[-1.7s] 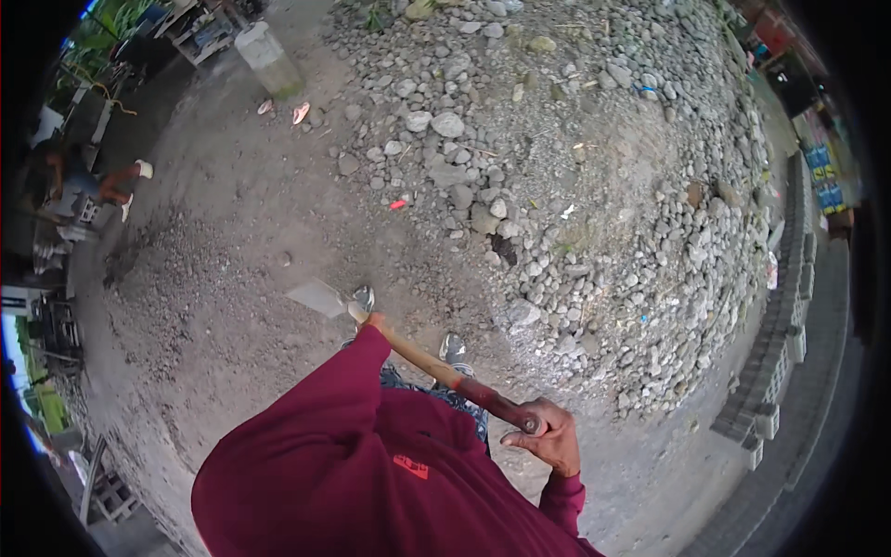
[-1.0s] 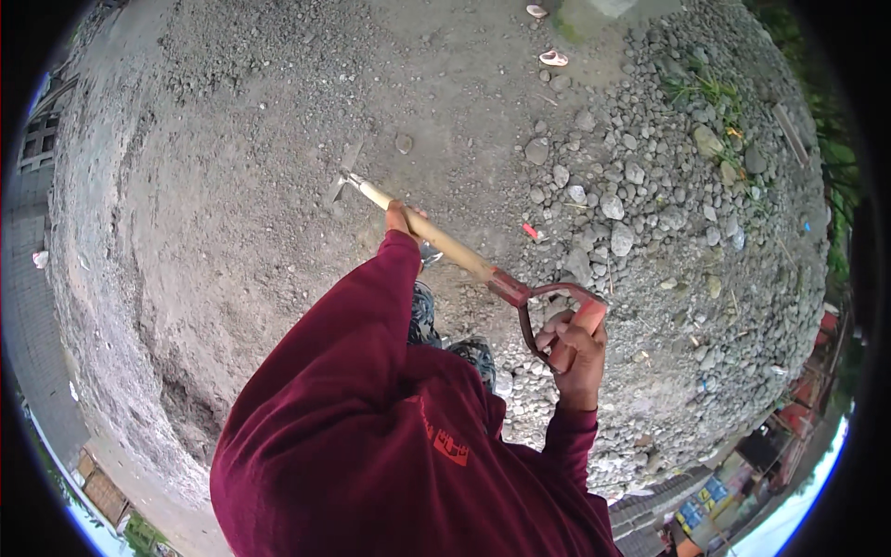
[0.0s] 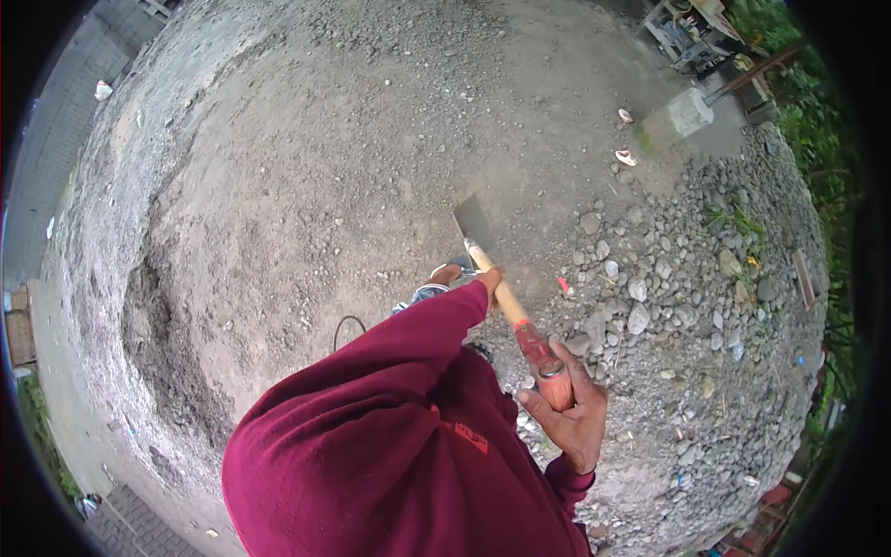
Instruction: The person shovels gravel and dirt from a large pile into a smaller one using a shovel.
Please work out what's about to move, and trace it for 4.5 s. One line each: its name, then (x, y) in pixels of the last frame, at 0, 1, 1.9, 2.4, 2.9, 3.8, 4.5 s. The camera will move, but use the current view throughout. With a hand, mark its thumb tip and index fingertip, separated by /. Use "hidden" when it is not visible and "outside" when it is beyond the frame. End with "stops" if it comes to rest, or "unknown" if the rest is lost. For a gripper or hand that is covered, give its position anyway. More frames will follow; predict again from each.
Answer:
shovel with wooden shaft and red grip: (503, 295) (254, 482) (206, 496) (181, 552) (199, 535) (249, 536) (244, 540)
left hand: (502, 265)/(509, 279) (283, 440)/(292, 441) (288, 511)/(291, 507) (226, 512)/(233, 506) (202, 513)/(206, 511) (257, 525)/(261, 526) (248, 517)/(252, 519)
right hand: (521, 394)/(559, 341) (271, 498)/(260, 469) (190, 490)/(192, 483) (169, 552)/(164, 537) outside/(189, 551) outside outside

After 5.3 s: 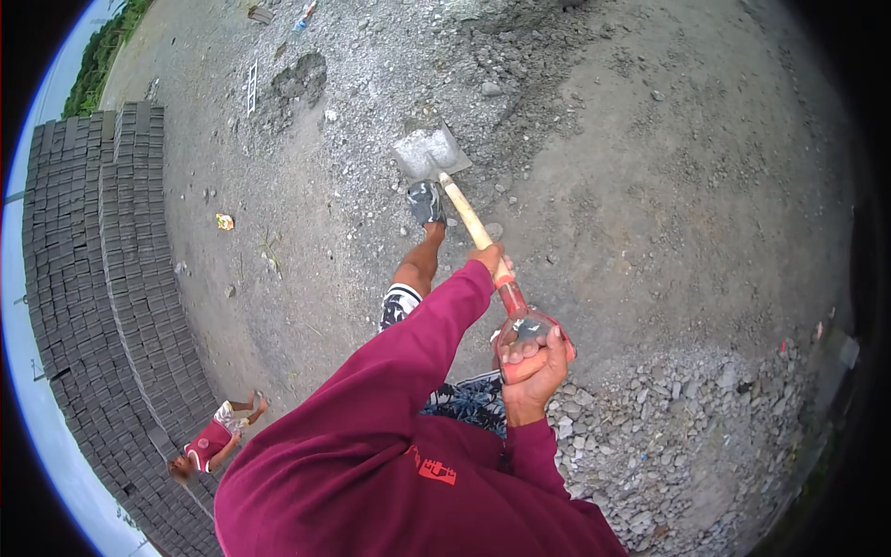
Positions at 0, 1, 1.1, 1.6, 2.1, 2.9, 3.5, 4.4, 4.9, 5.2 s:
shovel with wooden shaft and red grip: (480, 237) (499, 227) (494, 228) (467, 235) (485, 210) (457, 261) (636, 521) (520, 317) (478, 254) (469, 209)
left hand: (501, 246)/(500, 252) (514, 244)/(517, 251) (493, 228)/(498, 237) (468, 221)/(465, 225) (482, 190)/(482, 197) (451, 210)/(449, 223) (651, 517)/(663, 504) (526, 304)/(526, 312) (483, 235)/(486, 240) (477, 189)/(476, 195)
right hand: (561, 330)/(545, 344) (575, 315)/(572, 323) (568, 319)/(564, 326) (540, 349)/(536, 354) (558, 319)/(553, 321) (523, 400)/(519, 397) (504, 509)/(507, 506) (552, 493)/(551, 485) (539, 422)/(541, 402) (515, 345)/(517, 331)

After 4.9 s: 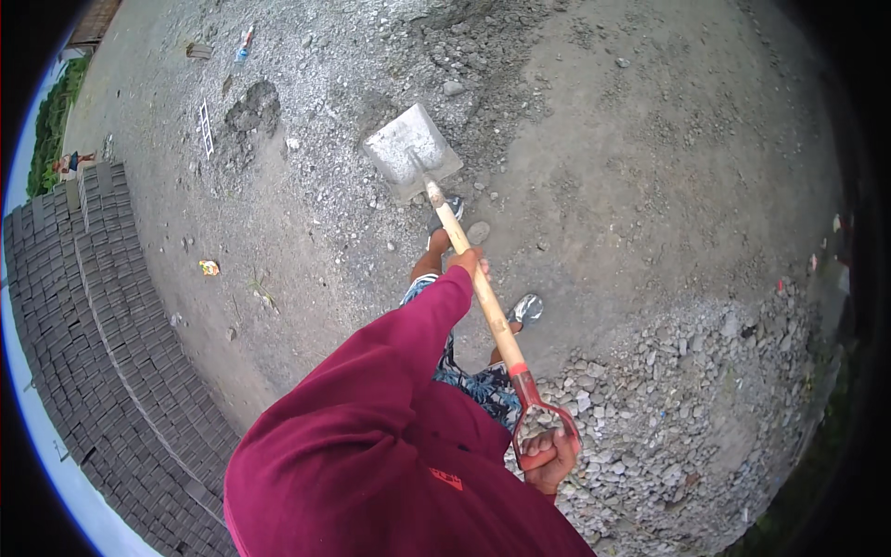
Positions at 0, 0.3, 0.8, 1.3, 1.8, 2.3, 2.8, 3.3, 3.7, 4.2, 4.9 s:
shovel with wooden shaft and red grip: (477, 278) (460, 233) (465, 227) (450, 237) (444, 232) (464, 220) (483, 210) (456, 194) (427, 201) (475, 303) (638, 514)
left hand: (476, 252)/(479, 254) (461, 204)/(461, 209) (464, 205)/(464, 209) (452, 218)/(452, 221) (447, 215)/(448, 219) (460, 198)/(459, 202) (475, 189)/(476, 192) (454, 169)/(454, 174) (425, 177)/(424, 181) (464, 250)/(461, 262) (648, 509)/(652, 500)
right hand: (563, 431)/(562, 410) (531, 369)/(529, 352) (553, 367)/(534, 374) (509, 390)/(517, 369) (510, 384)/(493, 391) (548, 345)/(541, 330) (574, 325)/(565, 314) (534, 310)/(525, 301) (526, 329)/(515, 326) (535, 423)/(527, 421) (530, 526)/(536, 522)

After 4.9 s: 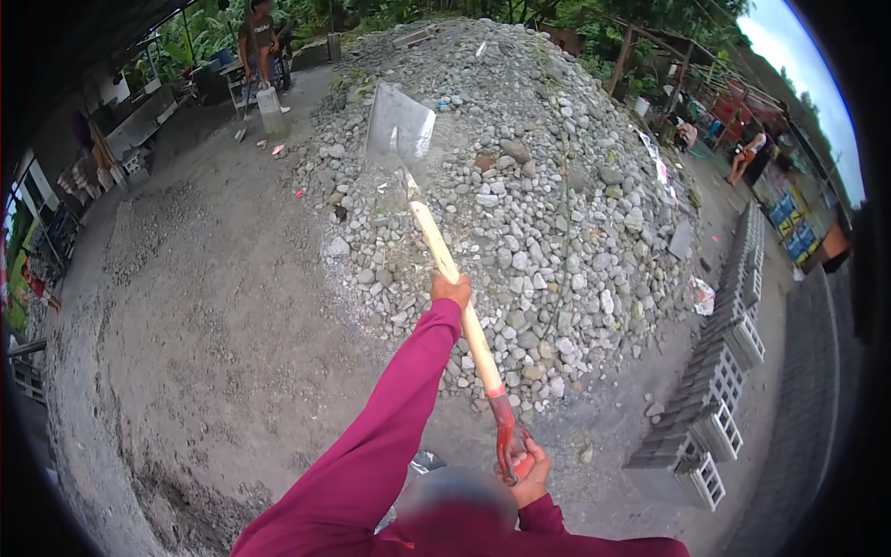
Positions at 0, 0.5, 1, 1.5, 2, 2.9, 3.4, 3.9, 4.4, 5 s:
shovel with wooden shaft and red grip: (461, 302) (381, 449) outside outside outside outside outside hidden hidden hidden
left hand: (463, 274)/(453, 279) (397, 435)/(408, 439) outside outside outside outside outside unknown
right hand: (531, 441)/(518, 442) (447, 461)/(445, 437) outside/(298, 553) outside outside outside outside unknown

